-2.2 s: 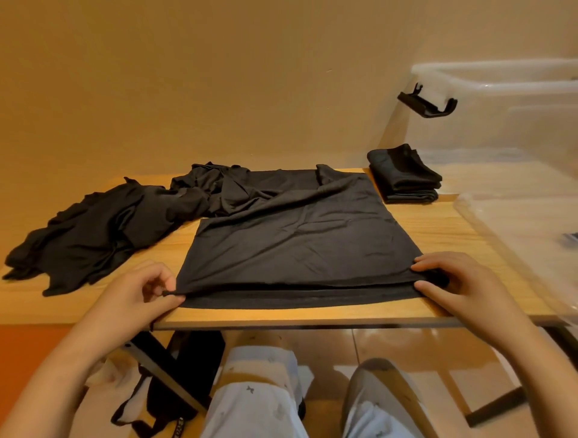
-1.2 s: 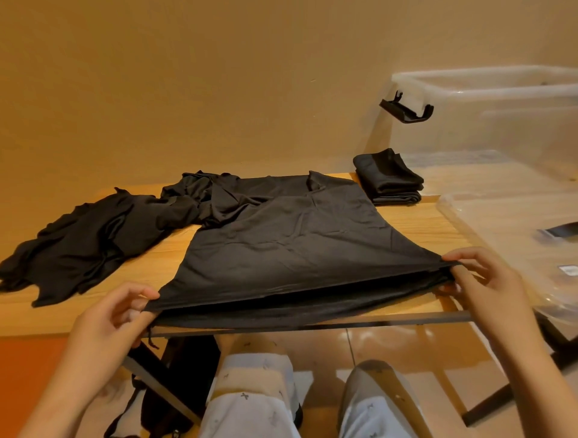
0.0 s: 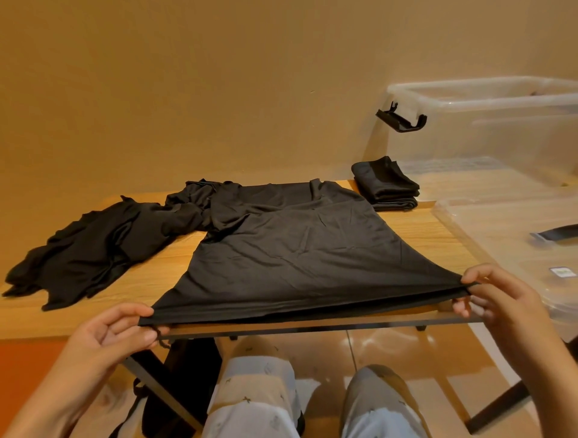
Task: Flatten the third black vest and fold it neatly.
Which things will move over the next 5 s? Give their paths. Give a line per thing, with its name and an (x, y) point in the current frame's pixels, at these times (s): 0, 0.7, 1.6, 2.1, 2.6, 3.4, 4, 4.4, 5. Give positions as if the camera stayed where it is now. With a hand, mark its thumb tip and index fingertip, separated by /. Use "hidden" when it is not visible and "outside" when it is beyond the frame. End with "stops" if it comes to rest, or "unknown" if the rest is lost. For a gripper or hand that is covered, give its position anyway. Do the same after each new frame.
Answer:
black vest: (298, 253) (297, 250) (301, 296) (301, 306) (310, 316) (339, 436) (300, 287) (288, 232) (290, 243)
left hand: (162, 349)/(157, 315) (146, 309)/(150, 299) (57, 407)/(68, 364) (69, 393)/(78, 361) (40, 347)/(84, 302) outside (124, 215)/(140, 218) (175, 157)/(180, 163) (205, 183)/(204, 188)
right hand: (467, 286)/(460, 286) (457, 293)/(449, 275) (520, 304)/(530, 311) (516, 303)/(523, 313) (570, 311)/(554, 305) outside (490, 182)/(452, 183) (395, 137)/(388, 139) (365, 165)/(367, 162)

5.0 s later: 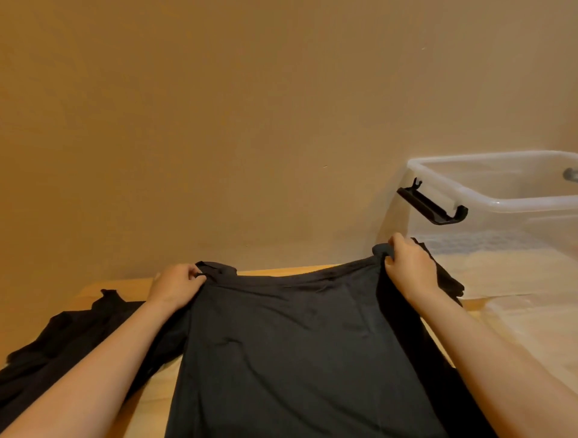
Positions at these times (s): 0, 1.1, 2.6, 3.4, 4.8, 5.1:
black vest: (307, 357) (322, 418) outside (353, 390) (301, 385) (302, 428)
left hand: (203, 274)/(202, 280) outside/(232, 422) outside (42, 171)/(62, 182) (183, 309)/(191, 302) (155, 421)/(172, 408)
right hand: (392, 253)/(394, 249) outside/(393, 393) outside outside (414, 290)/(406, 287) (456, 403)/(442, 397)

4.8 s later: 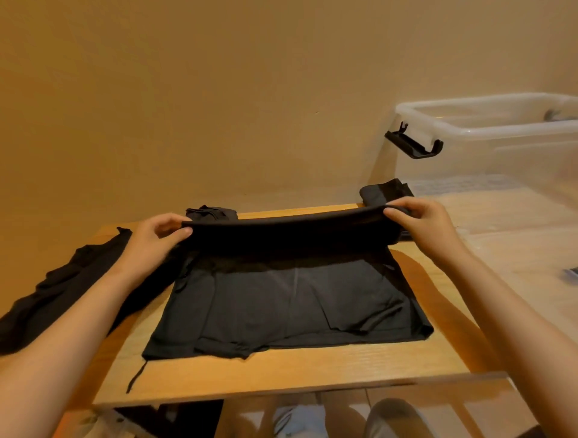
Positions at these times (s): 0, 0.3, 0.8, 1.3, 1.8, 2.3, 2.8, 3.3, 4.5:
black vest: (291, 284) (290, 306) (294, 306) (288, 311) (311, 313) (325, 332) (359, 299) (375, 216) (305, 286)
left hand: (191, 228)/(197, 223) (175, 304)/(187, 295) (173, 343)/(190, 335) (388, 335)/(384, 288) (408, 394)/(418, 353) (367, 359)/(392, 369) (338, 220)/(357, 222) outside (269, 351)/(281, 348)
right hand: (387, 209)/(380, 207) (412, 288)/(400, 282) (427, 329)/(405, 324) (408, 275)/(374, 267) (445, 312)/(403, 297) (454, 379)/(435, 366) (468, 217)/(441, 210) outside (351, 317)/(343, 326)

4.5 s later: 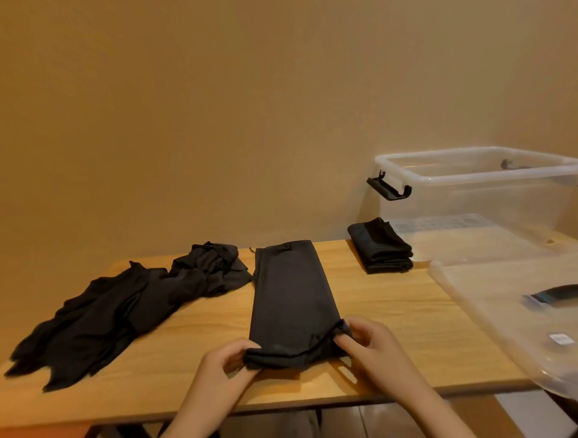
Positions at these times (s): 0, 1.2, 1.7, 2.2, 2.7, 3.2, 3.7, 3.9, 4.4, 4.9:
black vest: (294, 307) (297, 308) (298, 314) (296, 319) (298, 318) (296, 312) (296, 305) (296, 310) (294, 308) (291, 305)
left hand: (261, 368)/(271, 362) (270, 271)/(278, 273) (273, 298)/(272, 292) (271, 295)/(272, 294) (271, 296)/(268, 294) (265, 282)/(272, 272) (261, 259)/(268, 259) (264, 263)/(270, 264) (260, 259)/(259, 258) (249, 258)/(246, 251)
right hand: (333, 334)/(326, 342) (314, 259)/(307, 268) (306, 263)/(304, 250) (262, 263)/(263, 265) (263, 259)/(263, 260) (295, 280)/(283, 258) (306, 256)/(300, 244) (310, 256)/(307, 242) (304, 255)/(303, 244) (298, 258)/(294, 245)

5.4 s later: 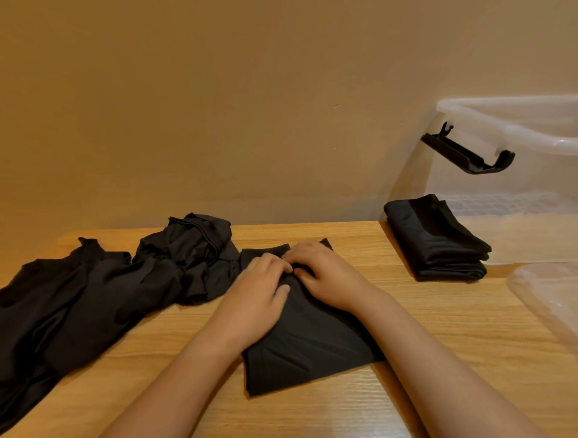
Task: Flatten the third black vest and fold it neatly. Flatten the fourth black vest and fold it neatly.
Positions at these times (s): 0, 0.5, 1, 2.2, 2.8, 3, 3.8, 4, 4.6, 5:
black vest: (305, 321) (314, 329) (315, 339) outside (309, 343) (311, 347) (329, 328) (348, 276) (367, 242) (369, 235)
left hand: (291, 278)/(296, 260) (318, 303)/(297, 253) (321, 434)/(313, 326) outside (275, 316)/(272, 319) (273, 323)/(255, 292) (317, 356)/(329, 289) (322, 282)/(333, 251) (334, 225)/(349, 223) (354, 238)/(359, 224)
right hand: (294, 268)/(279, 263) (306, 276)/(300, 251) (326, 410)/(309, 328) outside (347, 313)/(359, 306) (352, 318)/(364, 292) (337, 369)/(334, 302) (350, 307)/(366, 262) (347, 275)/(354, 235) (346, 261)/(359, 230)

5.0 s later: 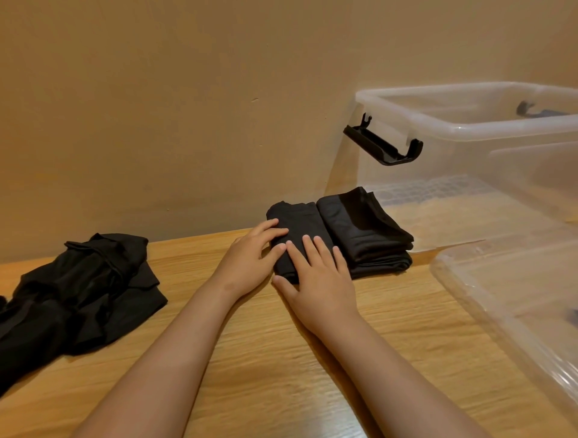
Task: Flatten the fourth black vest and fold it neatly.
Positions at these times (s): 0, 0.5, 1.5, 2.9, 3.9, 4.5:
black vest: (32, 339) (32, 339) (46, 345) (182, 309) (206, 399) (207, 322)
left hand: (284, 241)/(289, 226) (280, 244)/(284, 222) outside (125, 369)/(124, 353) outside (50, 340)/(56, 327)
right hand: (274, 270)/(288, 233) (270, 274)/(286, 234) outside (155, 360)/(167, 323) outside/(174, 425) (295, 296)/(289, 285)

